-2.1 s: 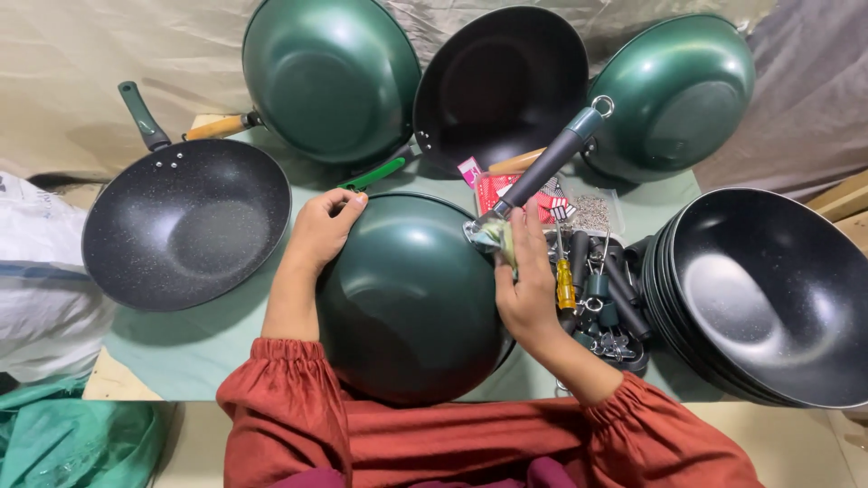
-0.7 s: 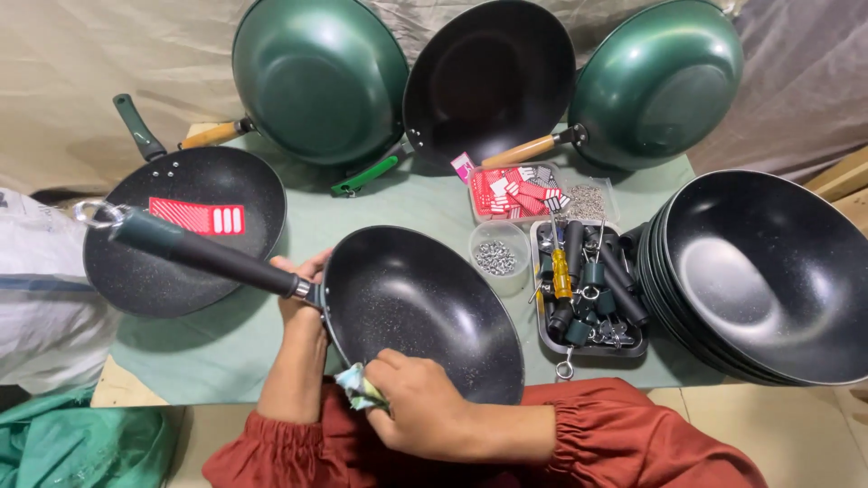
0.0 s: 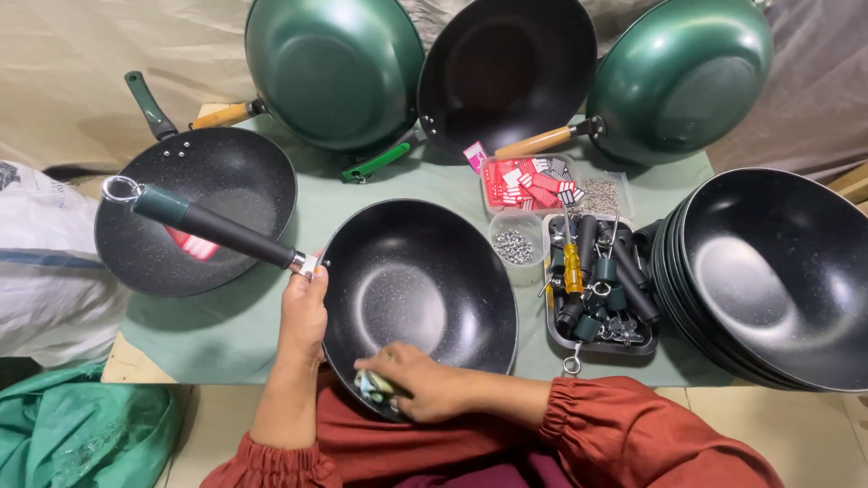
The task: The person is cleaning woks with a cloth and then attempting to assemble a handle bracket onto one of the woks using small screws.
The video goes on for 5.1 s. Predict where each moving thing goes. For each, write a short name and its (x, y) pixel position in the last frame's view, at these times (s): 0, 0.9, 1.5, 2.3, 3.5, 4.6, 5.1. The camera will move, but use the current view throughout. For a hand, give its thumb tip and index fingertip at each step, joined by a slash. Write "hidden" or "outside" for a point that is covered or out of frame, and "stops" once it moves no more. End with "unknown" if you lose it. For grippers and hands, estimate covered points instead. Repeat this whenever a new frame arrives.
green wok with long black handle: (418, 301) (407, 303) (399, 301) (411, 291) (269, 245) (207, 214) (209, 217)
green patterned cloth: (376, 389) (437, 344) (514, 316) (515, 307) stops
left hand: (320, 273)/(326, 252) (320, 285)/(315, 246) (310, 291)/(303, 248) (284, 276)/(279, 259) (172, 354)/(156, 343) (111, 289)/(107, 283) (120, 293)/(93, 289)
right hand: (408, 399)/(359, 363) (451, 357)/(438, 337) (506, 282)/(505, 262) (488, 228)/(483, 229) (361, 208)/(357, 207) (280, 177)/(292, 179) (281, 175)/(293, 184)

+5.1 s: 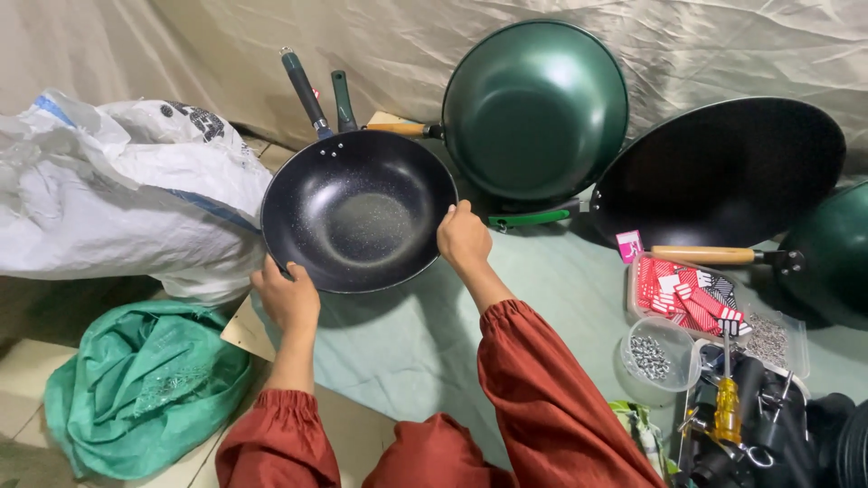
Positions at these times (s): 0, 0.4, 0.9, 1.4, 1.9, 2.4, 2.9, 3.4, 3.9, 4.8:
green wok without handle: outside outside outside outside outside outside outside outside outside (622, 304)
left hand: (290, 266)/(271, 254) (329, 278)/(295, 281) (364, 317)/(339, 318) (590, 377)/(598, 374) outside outside outside outside outside (632, 447)/(646, 461)
right hand: (453, 209)/(456, 218) (444, 233)/(447, 251) (546, 347)/(541, 365) (782, 452)/(755, 462) outside outside outside outside outside (728, 464)/(702, 475)

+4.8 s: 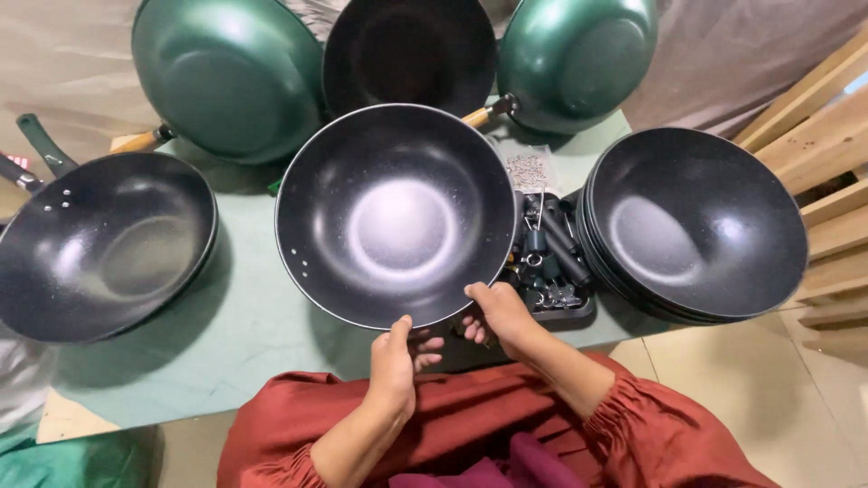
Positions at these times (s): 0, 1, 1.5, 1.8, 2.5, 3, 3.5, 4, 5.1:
green wok without handle: (396, 216) (328, 267) (328, 261) (326, 259) (325, 251) stops
left hand: (403, 321)/(423, 325) (401, 347)/(417, 340) (383, 340)/(377, 329) (374, 332)/(378, 319) (373, 328)/(375, 316) (366, 328)/(371, 312) (390, 301)/(388, 286) (432, 279)/(433, 258) (437, 285)/(435, 265)
right hand: (473, 290)/(464, 309) (419, 263)/(420, 288) (415, 277)/(419, 297) (410, 280)/(415, 297) (422, 264)/(422, 279) (444, 241)/(444, 244) (485, 209)/(482, 202) (458, 236)/(455, 235) (504, 214)/(506, 194)

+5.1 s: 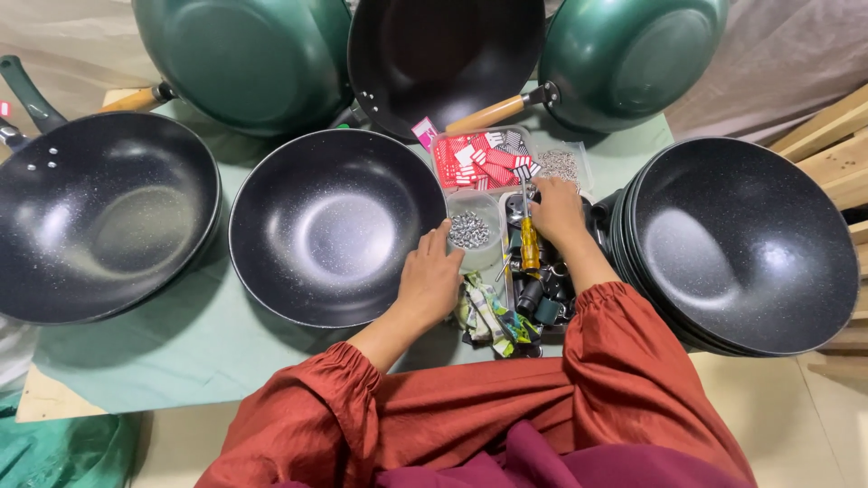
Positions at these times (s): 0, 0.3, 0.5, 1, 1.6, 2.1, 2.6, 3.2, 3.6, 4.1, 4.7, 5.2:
metal handle bracket: hidden (538, 192) (544, 184) (564, 172) (447, 244) (430, 252) (431, 259) (426, 261) (430, 258) (423, 251) (423, 273) (427, 274)
left hand: (459, 276)/(457, 255) (460, 276)/(458, 254) (459, 275)/(458, 253) (459, 264)/(458, 243) (421, 259)/(424, 251) (412, 259)/(409, 253) (408, 262)/(415, 257) (406, 264)/(413, 251) (412, 264)/(412, 245) (390, 251)/(398, 236) (406, 250)/(419, 248) (412, 257)/(427, 252)
right hand: (531, 205)/(535, 183) (533, 200)/(533, 186) (538, 193)/(540, 175) (572, 174)/(583, 153) (463, 249)/(475, 218) (437, 266)/(448, 242) (430, 275)/(437, 256) (426, 281)/(428, 265) (427, 278)/(433, 265) (431, 275)/(437, 244) (414, 293)/(420, 259) (415, 293)/(419, 262)

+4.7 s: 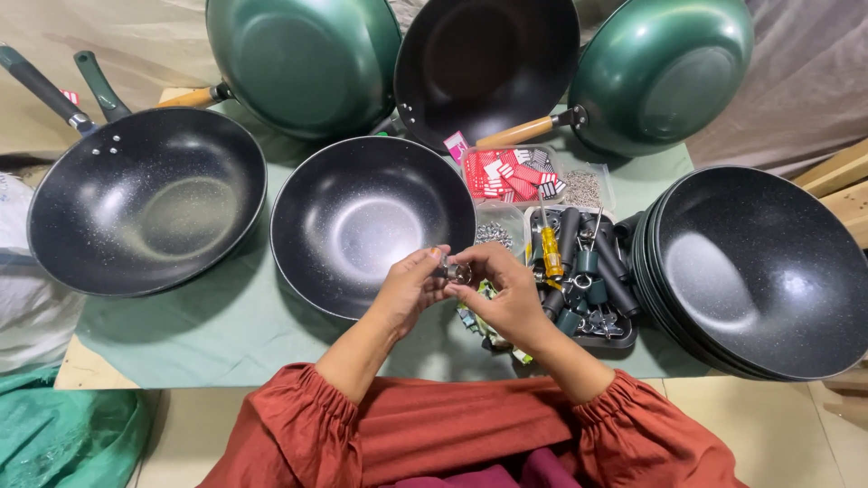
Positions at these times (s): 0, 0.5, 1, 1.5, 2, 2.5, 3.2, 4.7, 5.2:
green wok without handle: (373, 228) (373, 228) (373, 228) (373, 228) (373, 228) (372, 224) (379, 205) (366, 248) (364, 243)
metal handle bracket: (453, 271) (456, 273) (444, 256) (445, 261) (459, 279) (477, 261) (462, 251) (448, 259) (448, 242)
left hand: (437, 250)/(447, 249) (441, 257)/(455, 254) (439, 254)/(433, 221) (446, 264)/(443, 218) (470, 285)/(464, 266) (437, 315)/(423, 297) (431, 257)/(434, 260) (351, 316)/(360, 317) (362, 314)/(367, 313)
right hand: (447, 287)/(455, 256) (447, 288)/(453, 259) (450, 284)/(460, 266) (451, 283)/(459, 267) (450, 309)/(447, 290) (467, 259)/(467, 258) (447, 256)/(443, 268) (439, 269)/(426, 259) (437, 247)/(440, 243)

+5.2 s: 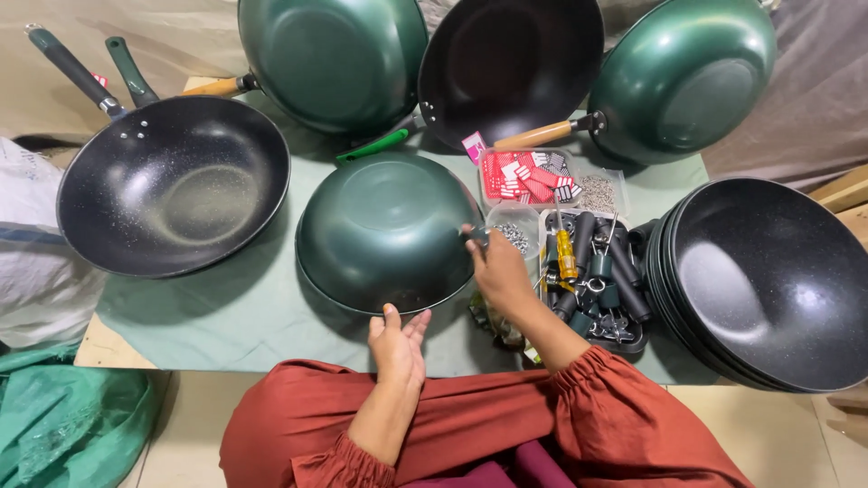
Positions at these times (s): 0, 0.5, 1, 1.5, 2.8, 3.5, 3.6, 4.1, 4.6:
metal handle bracket: (476, 236) (472, 247) (431, 270) (435, 289) (444, 307) (430, 293) stops
left hand: (385, 304)/(389, 303) (398, 293)/(404, 299) (406, 285)/(409, 294) (411, 287)/(407, 293) (405, 292)/(406, 289) (408, 286)/(407, 283) (418, 283)/(409, 282) (414, 289)/(408, 289) (409, 288)/(403, 286)
right hand: (465, 241)/(467, 237) (471, 264)/(470, 228) (434, 292)/(434, 266) (417, 323)/(436, 277) (455, 295)/(456, 294) (434, 307)/(435, 314) (434, 302)/(436, 311) (426, 313)/(422, 318) (427, 316)/(426, 328)

